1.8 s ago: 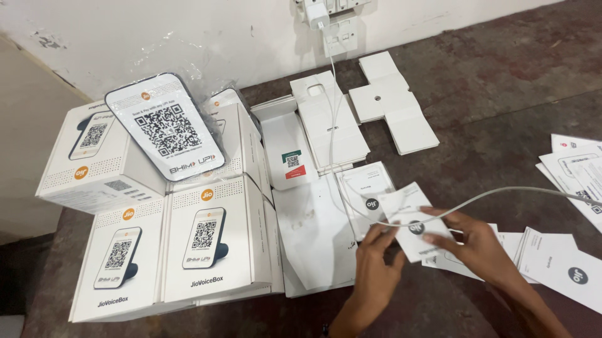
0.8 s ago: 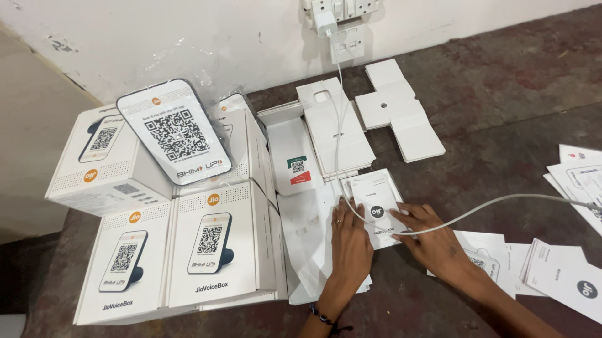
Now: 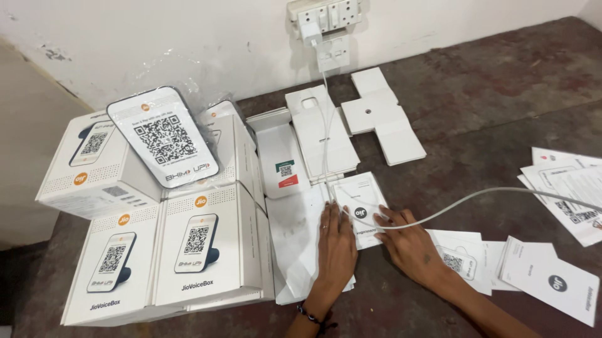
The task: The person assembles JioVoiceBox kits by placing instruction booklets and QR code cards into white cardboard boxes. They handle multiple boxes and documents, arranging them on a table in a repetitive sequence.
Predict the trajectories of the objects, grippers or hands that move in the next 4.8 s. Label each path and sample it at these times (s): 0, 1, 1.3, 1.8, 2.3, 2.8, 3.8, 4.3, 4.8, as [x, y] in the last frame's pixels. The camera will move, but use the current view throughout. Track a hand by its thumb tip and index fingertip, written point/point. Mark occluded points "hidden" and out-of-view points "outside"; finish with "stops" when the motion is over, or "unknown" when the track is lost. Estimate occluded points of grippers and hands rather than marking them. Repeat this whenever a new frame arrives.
JioVoiceBox booklet with QR picture: [456, 260] [456, 260] [456, 260] [456, 260] [456, 260] [456, 260] [458, 262] [416, 201] [411, 181]
right hand: [380, 236]/[378, 216] [378, 234]/[376, 214] [379, 235]/[375, 216] [379, 235]/[376, 214] [382, 238]/[379, 212] [377, 251]/[374, 216] [448, 273]/[452, 242] [431, 195]/[433, 184] [419, 195]/[429, 178]

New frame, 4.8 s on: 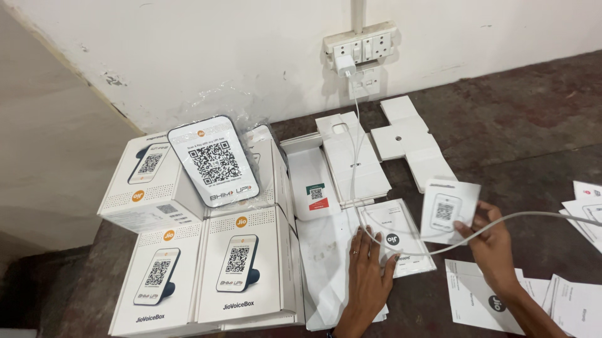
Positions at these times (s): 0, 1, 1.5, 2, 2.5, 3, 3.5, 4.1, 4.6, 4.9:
JioVoiceBox booklet with QR picture: [448, 212] [391, 233] stops
white Jio logo booklet: [484, 296] [484, 296] [484, 296] [484, 296] [484, 296] [487, 299] [490, 300] [467, 248] [480, 222] [431, 224]
left hand: [393, 257]/[377, 236] [381, 255]/[372, 234] [381, 254]/[371, 233] [383, 256]/[373, 236] [383, 255]/[372, 235] [385, 256]/[375, 236] [384, 256]/[373, 235] [385, 256]/[377, 238] [385, 256]/[377, 237] [376, 257]/[374, 233]
right hand: [455, 226]/[465, 209] [403, 267]/[404, 222] [404, 271]/[404, 222] [402, 270]/[405, 229] [404, 272]/[404, 230] [495, 306]/[476, 258] [496, 308]/[485, 271] [481, 246]/[480, 234] [482, 239]/[492, 235] [443, 237]/[451, 212]

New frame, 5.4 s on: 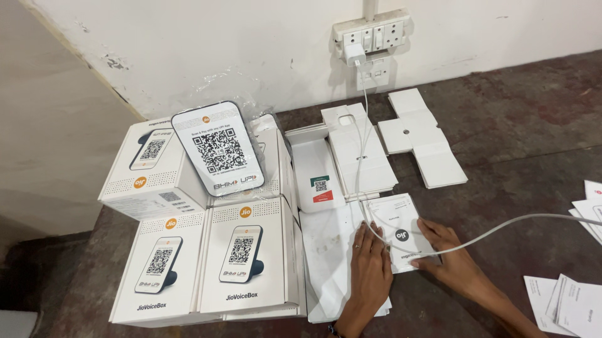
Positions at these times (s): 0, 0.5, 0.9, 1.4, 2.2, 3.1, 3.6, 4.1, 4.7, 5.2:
stack of white Jio booklets: [400, 235] [400, 235] [400, 235] [400, 235] [400, 235] [398, 234] [403, 230] [448, 230] [426, 247] [438, 246]
left hand: [383, 249]/[379, 230] [385, 249]/[378, 229] [389, 248]/[376, 229] [386, 246]/[375, 229] [388, 246]/[374, 230] [386, 248]/[372, 231] [386, 246]/[373, 228] [394, 251]/[377, 225] [402, 257]/[388, 247] [398, 258]/[392, 248]
right hand: [413, 264]/[420, 222] [410, 265]/[412, 228] [414, 254]/[417, 226] [415, 250]/[417, 225] [415, 253]/[416, 227] [402, 237]/[421, 211] [407, 228]/[412, 219] [457, 231]/[442, 208] [452, 249]/[442, 212] [455, 254]/[471, 220]

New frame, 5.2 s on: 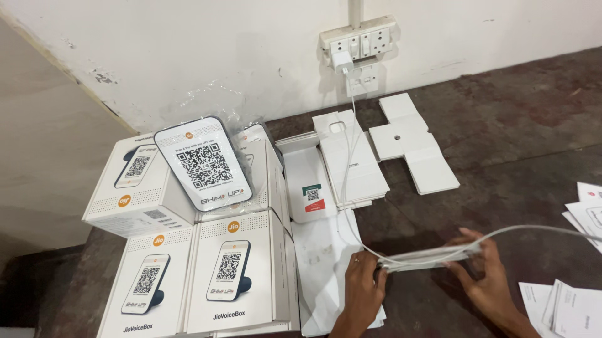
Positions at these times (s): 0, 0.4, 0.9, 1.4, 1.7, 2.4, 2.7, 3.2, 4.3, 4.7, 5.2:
stack of white Jio booklets: [429, 256] [428, 261] [417, 279] [441, 280] [490, 287] [474, 254] [439, 266] [423, 274] [414, 252] [405, 262] [398, 255]
left hand: [389, 270]/[382, 260] [380, 272]/[384, 258] [399, 291]/[410, 289] [398, 287]/[399, 272] [412, 289]/[403, 273] [423, 289]/[408, 272] [426, 290]/[404, 262] [415, 282]/[384, 250] [405, 251]/[382, 221] [414, 303]/[398, 269] [392, 300]/[389, 263]
right hand: [446, 264]/[461, 229] [444, 269]/[466, 237] [443, 292]/[437, 273] [453, 282]/[450, 265] [490, 275]/[491, 263] [502, 242]/[494, 229] [462, 261]/[466, 239] [432, 272]/[452, 233] [427, 268]/[439, 228] [418, 299]/[416, 246] [425, 291]/[405, 248]

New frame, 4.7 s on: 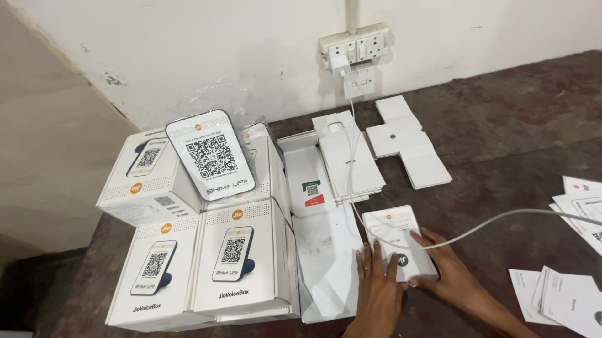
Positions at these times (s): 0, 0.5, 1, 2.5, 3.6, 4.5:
stack of white Jio booklets: [399, 246] [392, 240] [388, 231] stops
small bunch of Jio logo booklets: [572, 301] [572, 301] [572, 301] [545, 279] [464, 276] [458, 276]
left hand: [408, 285]/[393, 255] [387, 285]/[384, 249] [387, 271]/[380, 240] [434, 291]/[428, 266] [421, 271]/[426, 270] [425, 277]/[431, 275]
right hand: [412, 284]/[409, 233] [418, 276]/[399, 236] [422, 270]/[408, 232] [550, 261]/[550, 250] [501, 275]/[504, 269] [463, 294]/[474, 274]

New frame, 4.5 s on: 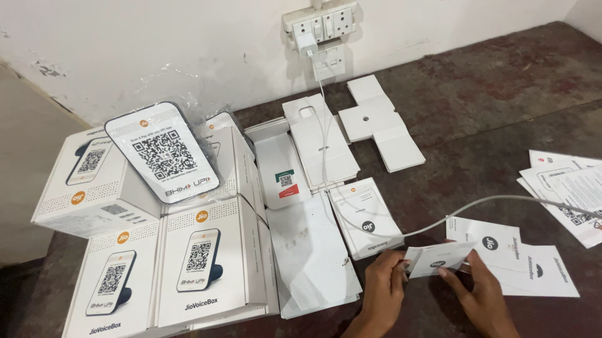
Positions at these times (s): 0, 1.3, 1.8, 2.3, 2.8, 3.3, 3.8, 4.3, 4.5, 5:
small bunch of Jio logo booklets: [437, 259] [366, 218] stops
left hand: [405, 263]/[411, 261] [373, 260]/[352, 231] [370, 259]/[347, 229] [385, 275]/[350, 240] [380, 276]/[352, 244] [359, 241]/[337, 217] [358, 233]/[337, 207] [372, 247]/[343, 218] [373, 260]/[351, 227] [369, 255]/[350, 227]
right hand: [442, 274]/[453, 253] [385, 257]/[387, 212] [389, 255]/[383, 214] [391, 254]/[390, 229] [390, 251]/[395, 232] [387, 254]/[389, 222] [389, 253]/[389, 224] [384, 257]/[389, 192] [382, 254]/[382, 189] [386, 253]/[381, 193]

